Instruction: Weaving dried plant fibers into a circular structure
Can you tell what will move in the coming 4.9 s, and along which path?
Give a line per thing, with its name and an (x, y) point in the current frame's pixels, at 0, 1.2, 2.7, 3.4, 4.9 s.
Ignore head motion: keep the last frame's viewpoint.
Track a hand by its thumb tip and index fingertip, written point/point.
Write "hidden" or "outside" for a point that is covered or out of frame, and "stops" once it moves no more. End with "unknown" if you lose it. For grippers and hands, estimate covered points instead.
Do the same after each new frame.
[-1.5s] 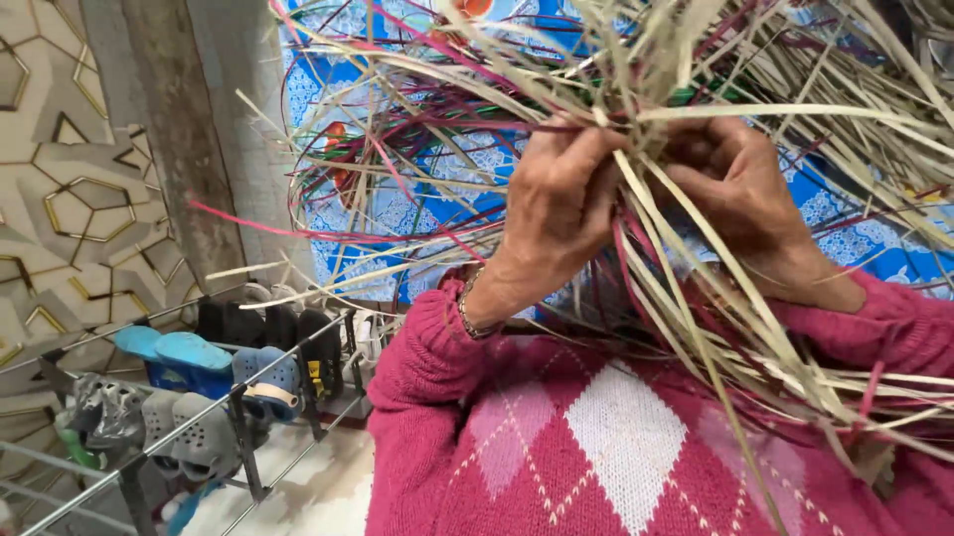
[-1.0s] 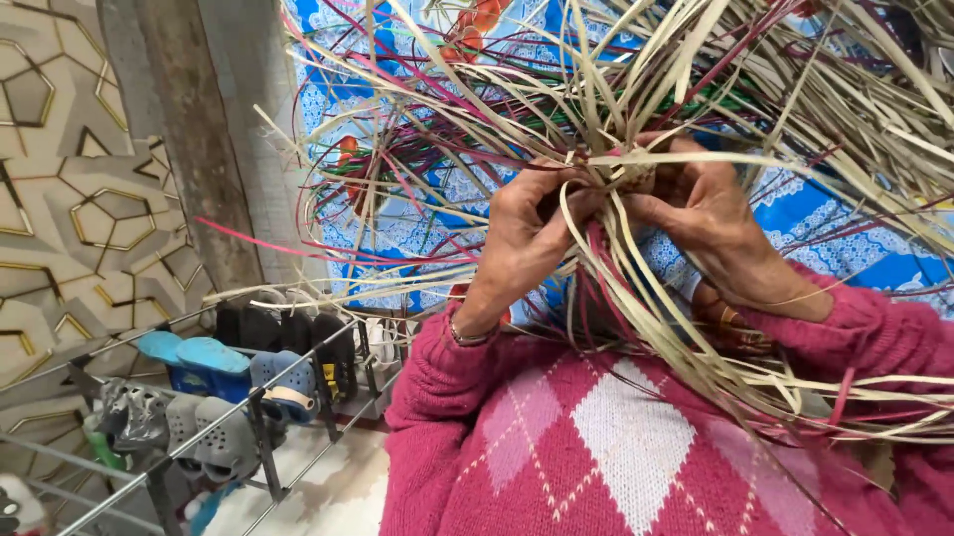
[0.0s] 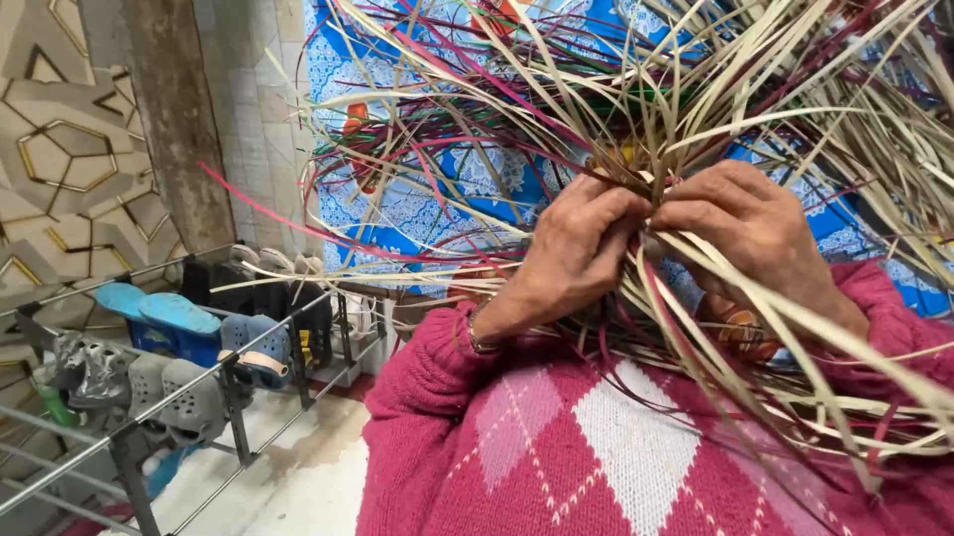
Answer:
partly woven straw basket with long loose strands: (638, 194) (644, 190) (668, 202) (655, 196) (618, 195)
left hand: (640, 217)/(645, 217) (644, 213)/(652, 212) (675, 226)/(667, 221) (660, 207)/(647, 225) (488, 173)/(397, 152)
right hand: (664, 238)/(655, 217) (671, 237)/(663, 212) (706, 221)/(693, 221) (738, 275)/(730, 262) (652, 255)/(647, 203)

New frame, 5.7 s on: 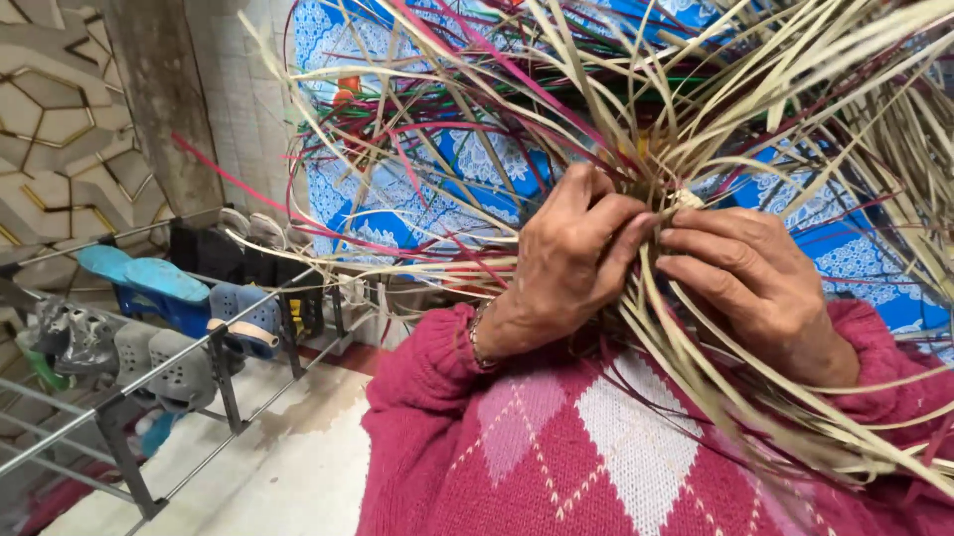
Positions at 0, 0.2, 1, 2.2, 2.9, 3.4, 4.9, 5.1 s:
partly woven straw basket with long loose strands: (644, 197) (650, 202) (666, 227) (675, 220) (677, 212) (684, 220) (659, 259) (657, 243)
left hand: (648, 219)/(638, 210) (643, 232)/(647, 225) (657, 248)/(661, 246) (679, 251)/(681, 236) (684, 225)/(679, 232) (685, 248)/(687, 236) (698, 353)/(702, 354) (711, 350)/(731, 335)
right hand: (692, 290)/(662, 260) (689, 298)/(672, 257) (685, 299)/(669, 267) (715, 248)/(707, 224) (719, 277)/(712, 241) (712, 233)/(722, 209) (784, 296)/(720, 267) (746, 271)/(709, 215)

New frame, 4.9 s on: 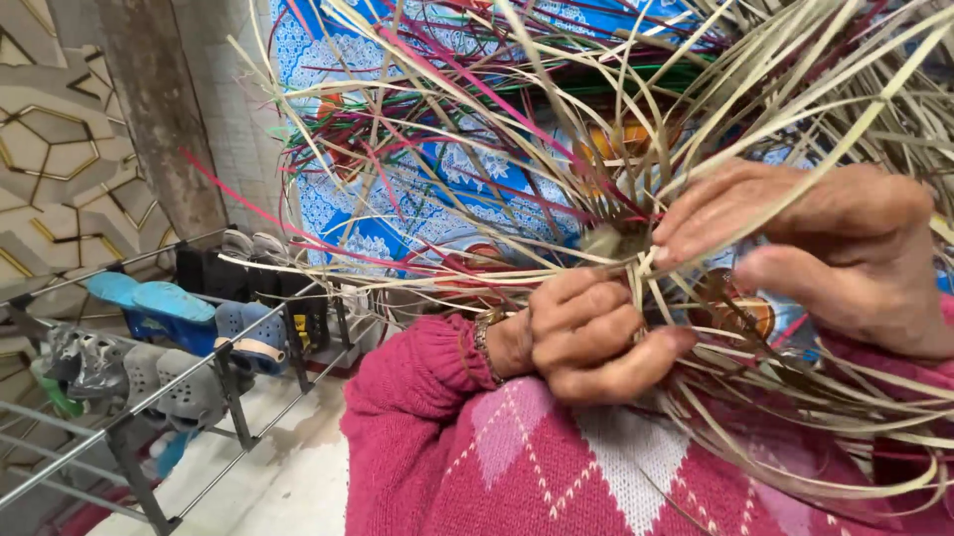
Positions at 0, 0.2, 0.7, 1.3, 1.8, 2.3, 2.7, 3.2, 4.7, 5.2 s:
partly woven straw basket with long loose strands: (626, 246) (623, 230) (626, 210) (622, 210) (634, 218) (640, 221) (651, 231) (648, 216) (672, 225) (675, 229)
left hand: (671, 336)/(676, 337) (680, 331)/(702, 316) (634, 225)/(601, 238) (627, 225)/(610, 226) (625, 236)/(628, 232) (633, 241)/(636, 240) (645, 247)/(648, 249) (653, 248)/(662, 232) (667, 258)/(679, 252) (684, 236)/(664, 258)
right hand: (744, 273)/(686, 249) (708, 251)/(671, 200) (785, 241)/(757, 173) (668, 253)/(640, 220) (674, 268)/(676, 214) (660, 256)/(650, 238) (676, 282)/(659, 260) (671, 238)/(674, 203) (690, 238)/(695, 213) (712, 274)/(707, 268)

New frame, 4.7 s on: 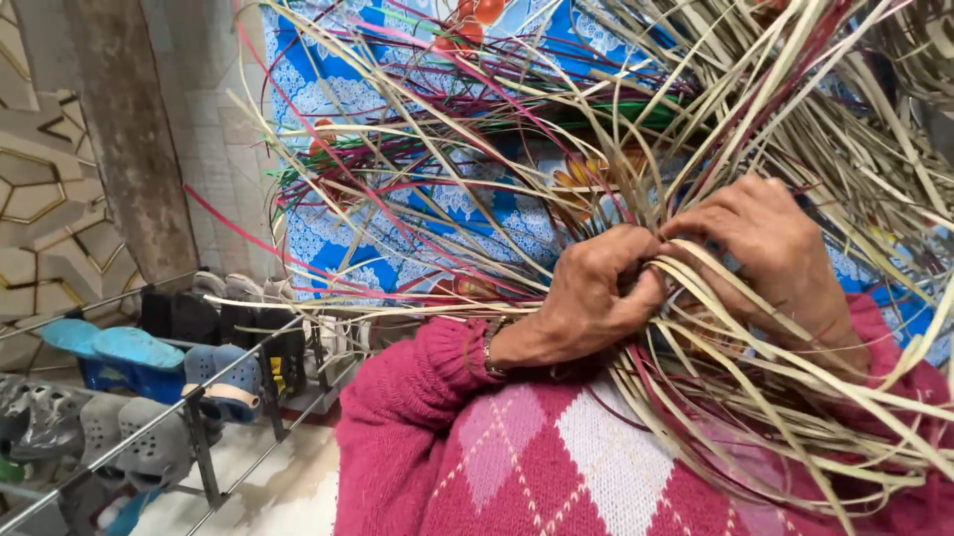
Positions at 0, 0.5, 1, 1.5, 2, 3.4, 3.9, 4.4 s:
partly woven straw basket with long loose strands: (653, 241) (656, 245) (799, 74) (650, 89) (640, 64) (655, 49) (651, 64) (636, 43)
left hand: (651, 271)/(661, 266) (665, 250)/(647, 272) (789, 104)/(813, 86) (653, 123)/(656, 100) (651, 101)/(646, 95) (669, 86)/(671, 60) (662, 107)/(646, 108) (633, 94)/(635, 73)
right hand: (671, 251)/(672, 230) (692, 286)/(687, 281) (754, 149)/(755, 133) (707, 138)/(685, 142) (818, 318)/(840, 315) (803, 397)/(825, 356) (695, 223)/(707, 133) (716, 105)/(725, 83)

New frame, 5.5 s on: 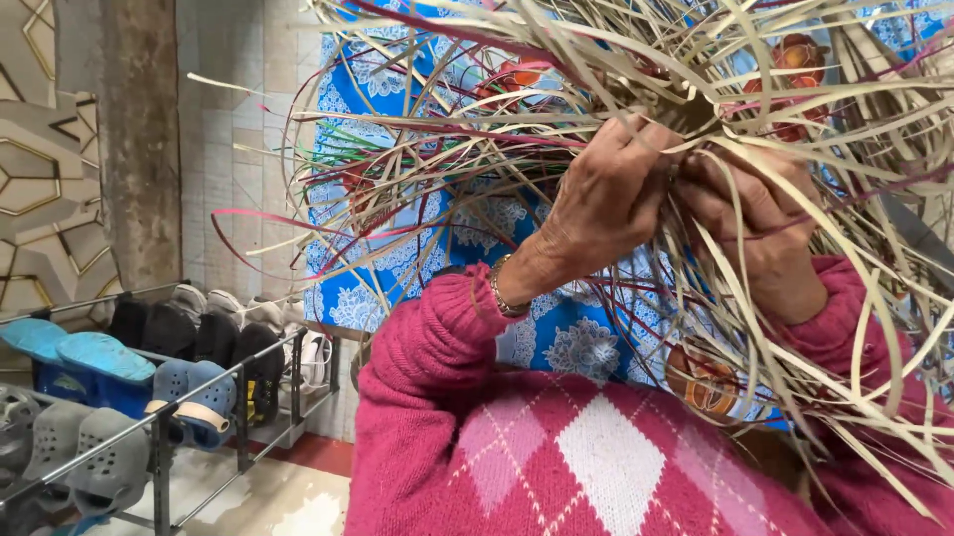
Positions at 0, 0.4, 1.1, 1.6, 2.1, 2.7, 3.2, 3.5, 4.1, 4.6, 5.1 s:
left hand: (664, 167)/(668, 158) (684, 182)/(693, 164) (681, 160)/(696, 146) (691, 186)/(702, 163) (692, 157)/(700, 147) (697, 184)/(704, 165) (687, 171)/(705, 155) (711, 192)/(699, 153) (704, 155)/(701, 151) (701, 160)/(706, 123) (701, 149)/(709, 122)
right hand: (681, 199)/(673, 185) (709, 176)/(708, 157) (705, 191)/(702, 171) (721, 178)/(721, 166) (701, 201)/(706, 170) (741, 166)/(733, 150) (724, 174)/(725, 152) (704, 214)/(691, 203) (863, 385)/(794, 327) (728, 161)/(731, 134) (727, 150)/(730, 114)

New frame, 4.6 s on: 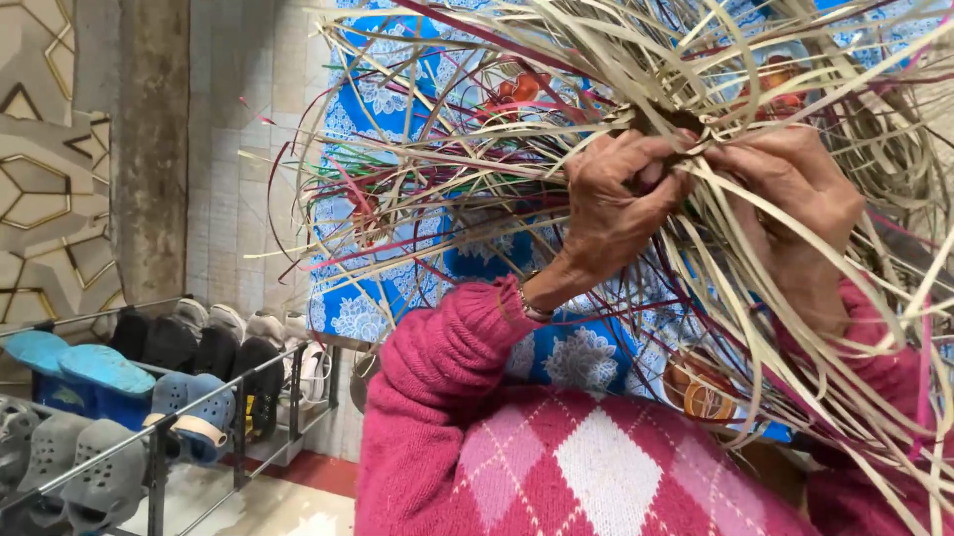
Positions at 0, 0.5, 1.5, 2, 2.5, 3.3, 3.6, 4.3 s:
partly woven straw basket with long loose strands: (674, 131) (670, 125) (681, 131) (659, 143) (648, 138) (651, 144) (662, 153) (647, 154)
left hand: (688, 175)/(692, 140) (688, 165)/(694, 139) (715, 170)/(688, 185) (600, 212)/(622, 181) (409, 221)/(301, 155) (646, 186)/(653, 179) (672, 201)/(673, 177) (664, 196)/(669, 181)
right hand: (711, 175)/(713, 149) (710, 164)/(711, 131) (869, 350)/(809, 256) (698, 212)/(703, 170) (693, 199)/(694, 163) (696, 197)/(727, 175) (673, 199)/(692, 168) (677, 216)/(678, 199)

